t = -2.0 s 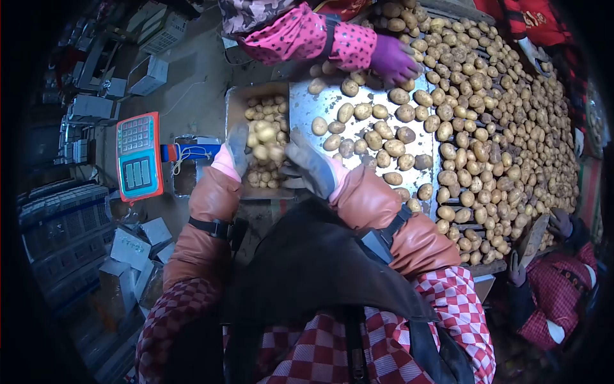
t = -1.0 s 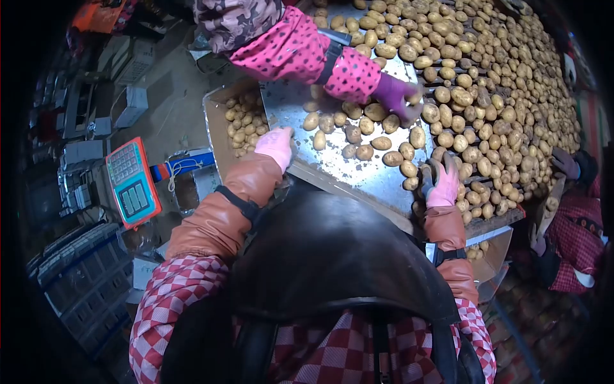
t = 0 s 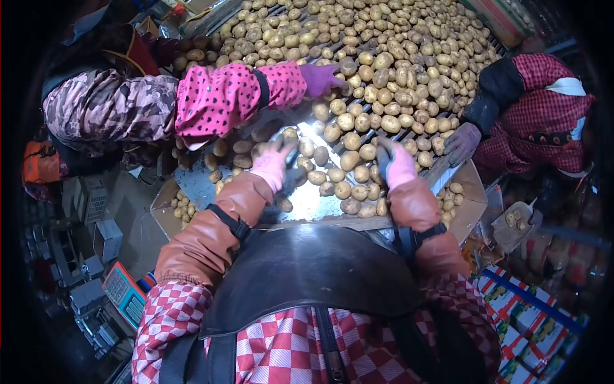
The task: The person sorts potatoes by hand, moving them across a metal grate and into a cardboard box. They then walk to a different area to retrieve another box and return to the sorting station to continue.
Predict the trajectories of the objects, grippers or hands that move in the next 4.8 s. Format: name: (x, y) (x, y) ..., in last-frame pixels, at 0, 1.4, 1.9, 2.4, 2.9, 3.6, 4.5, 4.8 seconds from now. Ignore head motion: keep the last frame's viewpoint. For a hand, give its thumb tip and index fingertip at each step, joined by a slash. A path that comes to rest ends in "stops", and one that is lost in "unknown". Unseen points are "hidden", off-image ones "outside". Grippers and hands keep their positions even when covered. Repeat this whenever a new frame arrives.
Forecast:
handful of yellow potatoes: hidden (378, 140) (349, 146) (329, 136) (331, 135) (333, 134) (345, 138) (343, 140)
left hand: (301, 171)/(298, 144) (322, 125)/(324, 117) (314, 69)/(315, 60) (311, 96)/(307, 81) (339, 126)/(339, 104) (277, 89)/(272, 76) (248, 79)/(245, 75) (280, 92)/(286, 104)
right hand: (381, 148)/(382, 139) (391, 124)/(368, 120) (365, 131)/(340, 127) (333, 126)/(322, 120) (334, 122)/(322, 120) (345, 118)/(327, 118) (366, 123)/(340, 119) (330, 149)/(334, 128)

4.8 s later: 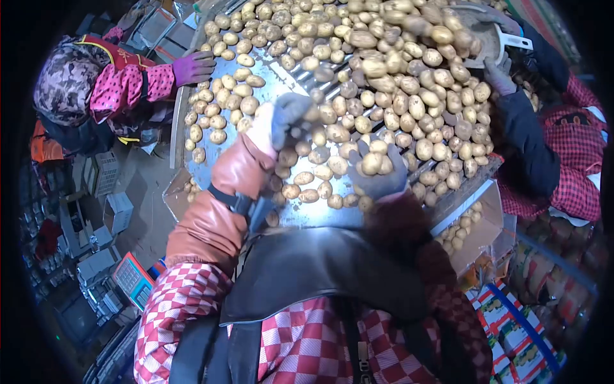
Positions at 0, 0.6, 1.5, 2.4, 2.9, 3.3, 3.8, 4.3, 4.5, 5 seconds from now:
handful of yellow potatoes: (376, 159) (217, 221) hidden hidden hidden hidden hidden hidden hidden hidden
handful of yellow potatoes: hidden hidden hidden (314, 164) (342, 174) (334, 179) (336, 172) (358, 163) (357, 173) (346, 178)
left hand: (309, 98)/(316, 112) (209, 219)/(210, 207) (248, 122)/(246, 109) (313, 146)/(330, 158) (342, 149)/(366, 150) (339, 153)/(358, 171) (341, 144)/(359, 164) (360, 141)/(379, 153) (364, 151)/(382, 161) (360, 153)/(369, 167)
right hand: (361, 167)/(367, 144) (219, 200)/(217, 207) (362, 188)/(350, 180) (423, 124)/(419, 105) (352, 172)/(368, 151) (439, 150)/(470, 146) (482, 120)/(484, 114) (434, 126)/(433, 112) (389, 165)/(372, 138) (360, 179)/(370, 144)

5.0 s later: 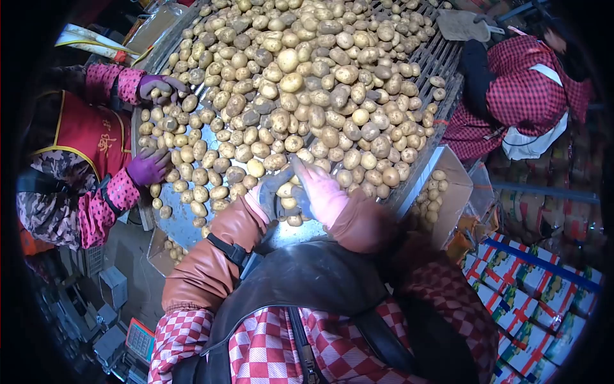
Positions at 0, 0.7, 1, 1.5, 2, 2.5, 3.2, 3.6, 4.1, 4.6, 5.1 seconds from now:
handful of yellow potatoes: (288, 195) (268, 190) (269, 192) (271, 197) (262, 212) (288, 192) (177, 270) hidden hidden hidden hidden
large brownish potato: hidden hidden hidden hidden hidden hidden (369, 168) (380, 168) (384, 191) (501, 238) hidden
left hand: (292, 169)/(306, 178) (266, 170)/(282, 176) (267, 170)/(286, 176) (268, 177)/(288, 183) (256, 191)/(285, 191) (270, 172)/(303, 170) (191, 268)/(175, 255) (167, 248)/(169, 239) (233, 220)/(231, 209) (267, 208)/(262, 195) (294, 226)/(289, 207)
right hand: (300, 192)/(298, 158) (347, 115)/(349, 105) (357, 128)/(367, 114) (325, 166)/(332, 144) (416, 123)/(413, 116) (311, 177)/(301, 154) (360, 171)/(375, 156) (381, 158)/(381, 150) (391, 181)/(385, 165) (507, 241)/(506, 234) (423, 192)/(415, 183)

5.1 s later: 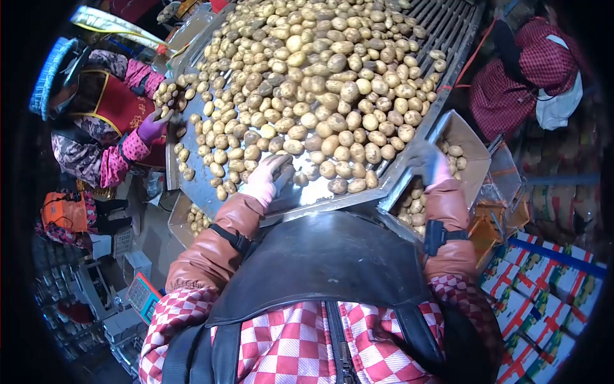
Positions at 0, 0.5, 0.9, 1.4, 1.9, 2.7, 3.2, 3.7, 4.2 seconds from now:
left hand: (293, 174)/(290, 156) (285, 197)/(295, 172) (271, 122)/(270, 107) (231, 133)/(231, 128) (257, 146)/(251, 136) (199, 186)/(197, 180) (230, 286)/(218, 279) (230, 301)/(227, 301) (234, 308)/(239, 308)
right hand: (426, 149)/(419, 142) (374, 160)/(376, 155) (378, 155)/(382, 148) (384, 154)/(384, 148) (380, 154)/(380, 149) (382, 154)/(382, 148) (352, 108)/(353, 95) (353, 121)/(343, 106) (355, 124)/(347, 105)

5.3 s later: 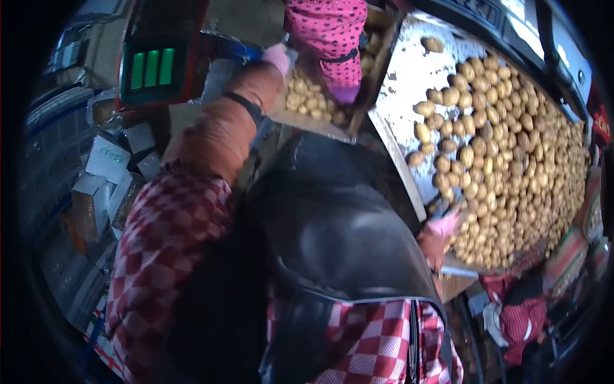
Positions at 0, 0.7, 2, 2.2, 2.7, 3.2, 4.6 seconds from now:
cardboard box with plastic liner: (326, 84) (331, 77) (322, 79) (322, 79) (322, 79) (322, 79) (333, 67)
left hand: (299, 51)/(295, 51) (304, 97)/(302, 91) (322, 117)/(327, 101) (311, 127)/(311, 122) (306, 91)/(310, 84) (303, 90)/(305, 89) (287, 92)/(293, 89)
right hand: (450, 210)/(466, 210) (450, 199)/(465, 199) stops

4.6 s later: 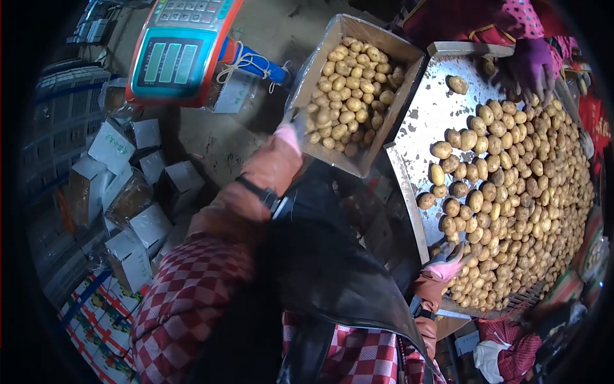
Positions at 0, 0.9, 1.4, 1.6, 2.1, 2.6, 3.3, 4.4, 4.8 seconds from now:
left hand: (304, 115)/(310, 112) (309, 135)/(317, 117) (359, 133)/(367, 120) (330, 154)/(335, 152) (283, 121)/(293, 131) (281, 134)/(275, 124) (344, 121)/(340, 115) (424, 180)/(434, 157) (343, 139)/(345, 131)

